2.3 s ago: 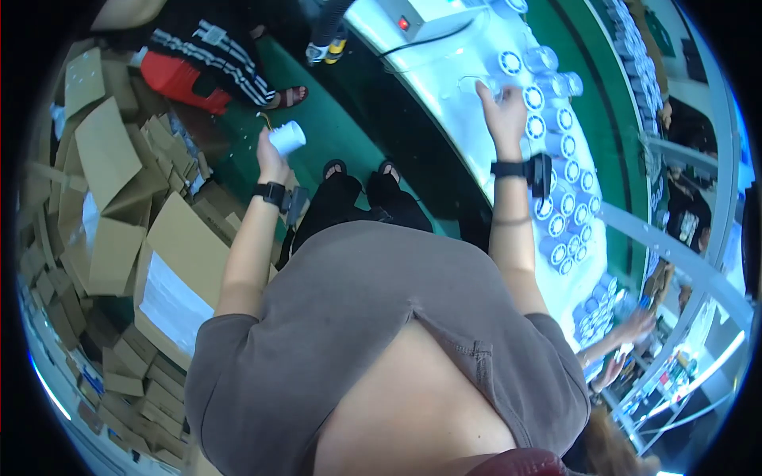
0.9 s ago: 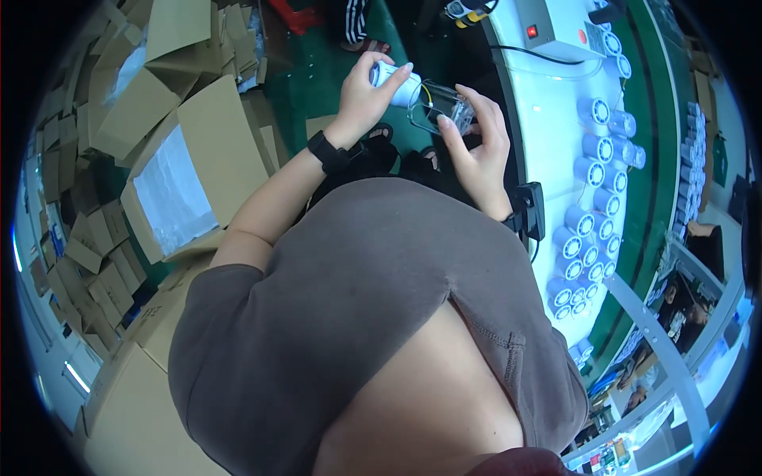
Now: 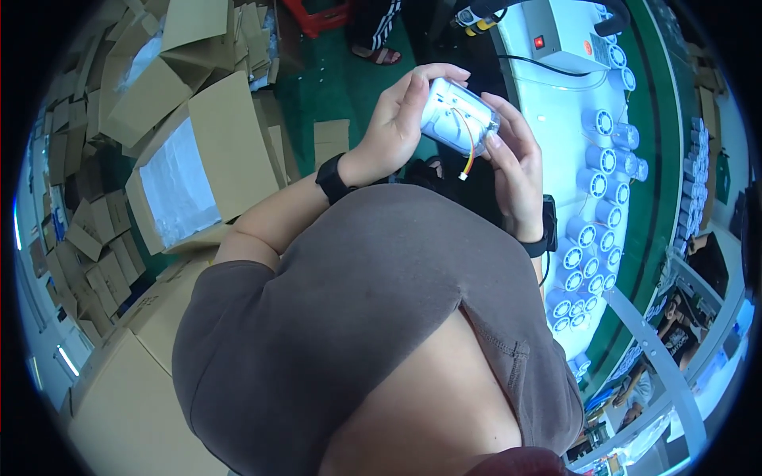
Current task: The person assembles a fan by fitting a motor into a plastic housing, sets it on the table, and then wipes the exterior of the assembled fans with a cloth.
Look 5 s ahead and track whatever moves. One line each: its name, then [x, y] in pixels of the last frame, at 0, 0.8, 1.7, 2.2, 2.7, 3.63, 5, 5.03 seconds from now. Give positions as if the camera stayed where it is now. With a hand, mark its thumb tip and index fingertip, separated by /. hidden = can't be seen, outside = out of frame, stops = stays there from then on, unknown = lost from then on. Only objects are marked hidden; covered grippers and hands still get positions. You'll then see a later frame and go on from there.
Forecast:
white fan motor with wire: [452, 115] [464, 131] [468, 130] [485, 131] [643, 211] [634, 167] stops
clear plastic fan housing: [464, 120] [473, 133] [476, 133] [491, 135] [643, 211] [637, 168] stops
white fan motor with wire: [618, 193] [618, 193] [618, 193] [618, 193] [618, 193] [620, 205] [430, 57] [429, 57]
left hand: [419, 78]/[460, 76] [433, 106]/[472, 97] [442, 103]/[484, 94] [483, 105]/[509, 111] [576, 120]/[575, 118] [586, 135]/[580, 150] [436, 62]/[439, 34] [434, 62]/[437, 36]
right hand: [487, 136]/[484, 97] [505, 138]/[490, 105] [506, 142]/[497, 109] [512, 143]/[508, 123] [643, 204]/[651, 217] [632, 203]/[615, 177] [628, 120]/[619, 109] [654, 112]/[645, 101]

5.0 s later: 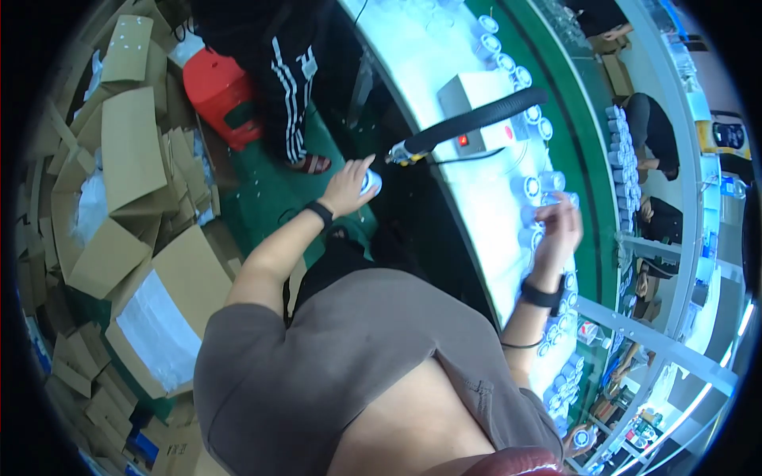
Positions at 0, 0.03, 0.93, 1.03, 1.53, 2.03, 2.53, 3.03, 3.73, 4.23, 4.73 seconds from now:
white fan motor with wire: [369, 182] [369, 183] [325, 221] [324, 213] [300, 250] [279, 276] [329, 238] [344, 258] [360, 278] [365, 282] [377, 268]
clear plastic fan housing: hidden hidden [462, 7] [523, 5] [396, 188] [379, 162] [387, 236] [360, 257] [366, 277] [370, 282] [383, 269]
left hand: [376, 184]/[373, 155] [374, 185]/[371, 158] [304, 218]/[315, 210] [305, 210]/[316, 198] [272, 239]/[295, 233] [252, 271]/[272, 262] [330, 231]/[314, 222] [332, 251]/[331, 236] [319, 281]/[347, 245] [327, 273]/[356, 241] [345, 242]/[380, 231]
right hand: [557, 205]/[547, 195] [579, 192]/[571, 181] [463, 10]/[463, 3] [543, 7]/[512, 0] [406, 184]/[386, 188] [389, 160]/[367, 165] [393, 239]/[398, 209] [373, 264]/[362, 229] [378, 294]/[370, 247] [380, 301]/[375, 255] [394, 283]/[396, 245]

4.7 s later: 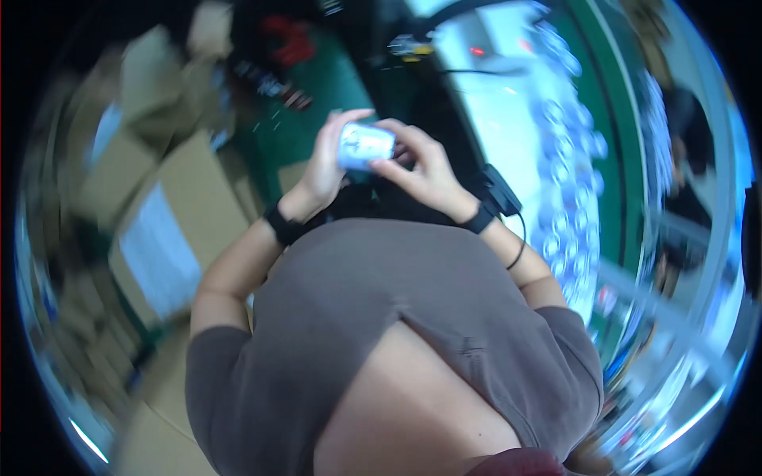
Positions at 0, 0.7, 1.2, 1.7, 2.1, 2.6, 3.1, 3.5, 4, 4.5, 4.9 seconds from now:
white fan motor with wire: [364, 146] [584, 168] [581, 166] [579, 164] stops
clear plastic fan housing: [370, 146] [584, 168] [582, 166] stops
white fan motor with wire: [549, 115] [549, 115] [549, 115] [549, 115] [549, 115] [549, 115] [549, 115] [549, 115] [540, 104] [377, 144] [292, 179]
clear plastic fan housing: hidden hidden hidden outside outside outside [509, 68] [550, 186] [562, 258] [427, 108] [379, 77]
left hand: [329, 110]/[372, 110] [423, 75]/[429, 89] [438, 81]/[438, 92] outside outside outside [499, 84]/[521, 31] [548, 179]/[582, 146] [537, 118]/[547, 95] [360, 124]/[384, 129] [272, 164]/[300, 155]
right hand: [381, 160]/[386, 121] [576, 171]/[592, 165] [606, 152]/[613, 148] [615, 113]/[613, 107] [613, 141]/[613, 138] [608, 143]/[604, 141] [513, 96]/[521, 62] [562, 195]/[548, 170] [581, 261]/[569, 231] [450, 98]/[425, 100] [384, 73]/[367, 72]

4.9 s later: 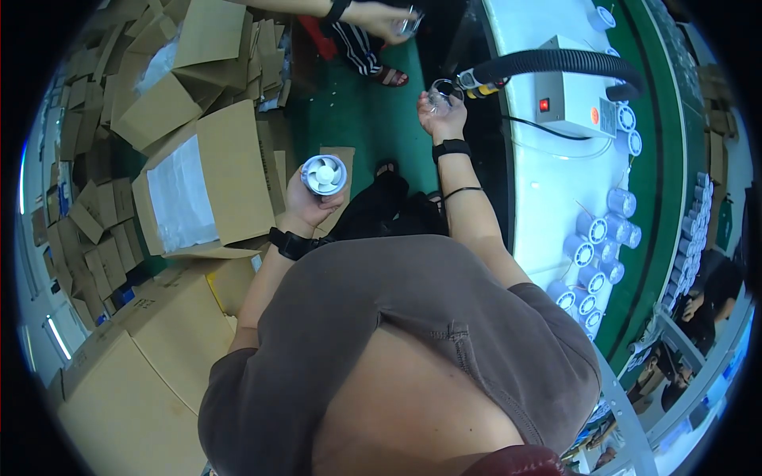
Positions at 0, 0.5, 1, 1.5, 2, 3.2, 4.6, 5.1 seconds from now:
white fan motor with wire: [324, 177] [373, 154] [461, 166] [458, 166] [428, 92] [422, 126] [431, 149] [456, 185]
clear plastic fan housing: [444, 96] [442, 148] [463, 213] [468, 206] [481, 201] [452, 160] [465, 168] [473, 197]
left hand: [309, 157]/[338, 158] [343, 121]/[376, 134] [450, 126]/[470, 146] [465, 149]/[460, 149] [432, 73]/[425, 83] [438, 141]/[418, 113] [414, 108]/[437, 133] [448, 129]/[466, 159]
right hand: [450, 93]/[433, 87] [447, 125]/[444, 125] [477, 175]/[458, 161] [472, 171]/[454, 156] [503, 176]/[485, 170] [444, 156]/[460, 129] [447, 183]/[472, 133] [455, 221]/[519, 169]

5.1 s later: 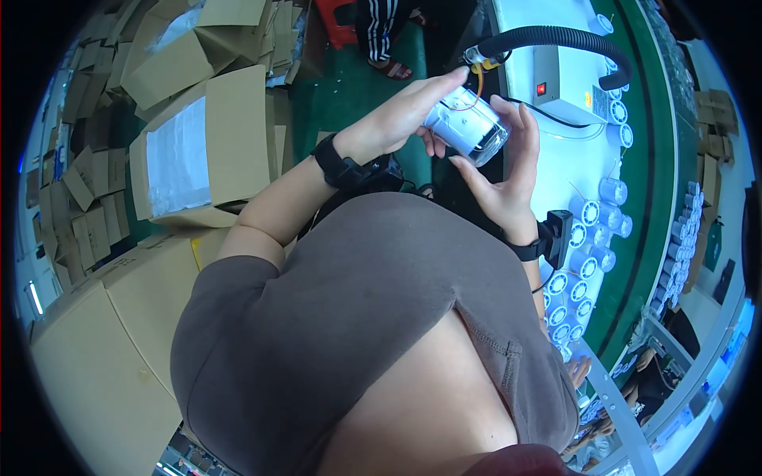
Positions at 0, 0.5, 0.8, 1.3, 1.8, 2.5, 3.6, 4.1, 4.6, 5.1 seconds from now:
white fan motor with wire: [460, 120] [468, 125] [468, 127] [472, 132] [467, 144] [603, 181] hidden hidden hidden hidden
clear plastic fan housing: [475, 131] [476, 132] [474, 133] [478, 137] [471, 150] [605, 180] hidden hidden hidden hidden
white fan motor with wire: hidden hidden hidden hidden hidden hidden outside outside outside [300, 167]
left hand: [455, 69]/[468, 108] [454, 71]/[473, 104] [451, 74]/[474, 100] [455, 80]/[483, 103] [460, 97]/[494, 107] [454, 111]/[458, 130] [337, 160]/[334, 171] [357, 60]/[358, 68] outside [265, 158]/[286, 152]
right hand: [457, 159]/[518, 103] [462, 162]/[500, 111] [457, 160]/[495, 111] [463, 165]/[500, 115] [449, 169]/[488, 127] [590, 181]/[610, 180] outside outside outside outside

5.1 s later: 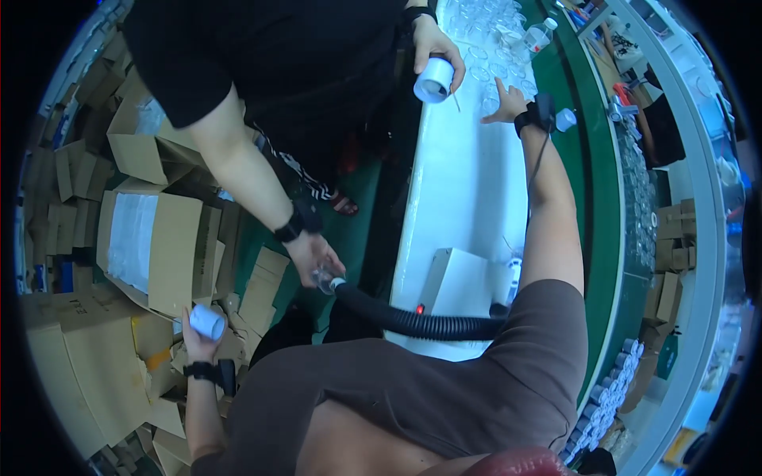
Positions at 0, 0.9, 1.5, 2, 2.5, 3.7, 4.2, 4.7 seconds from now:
white fan motor with wire: [207, 321] [240, 277] [279, 283] [282, 329] [318, 340] [330, 270] [248, 285] [227, 294]
clear plastic fan housing: [492, 95] [582, 243] [410, 392] [403, 387] [397, 404] [360, 428] [359, 284] [340, 277]
clear plastic fan housing: hidden [614, 248] [440, 391] [432, 386] stops
left hand: [181, 307]/[199, 305] [224, 254]/[241, 260] [278, 262]/[292, 269] [280, 309]/[294, 319] [319, 312]/[324, 331] [338, 279]/[339, 251] [233, 267]/[250, 271] [216, 270]/[232, 281]
right hand: [483, 122]/[498, 79] [604, 242]/[615, 197] [406, 389]/[432, 382] [422, 380]/[448, 376] [398, 404]/[424, 389] [381, 438]/[366, 412] [373, 281]/[355, 277] [353, 271]/[335, 270]

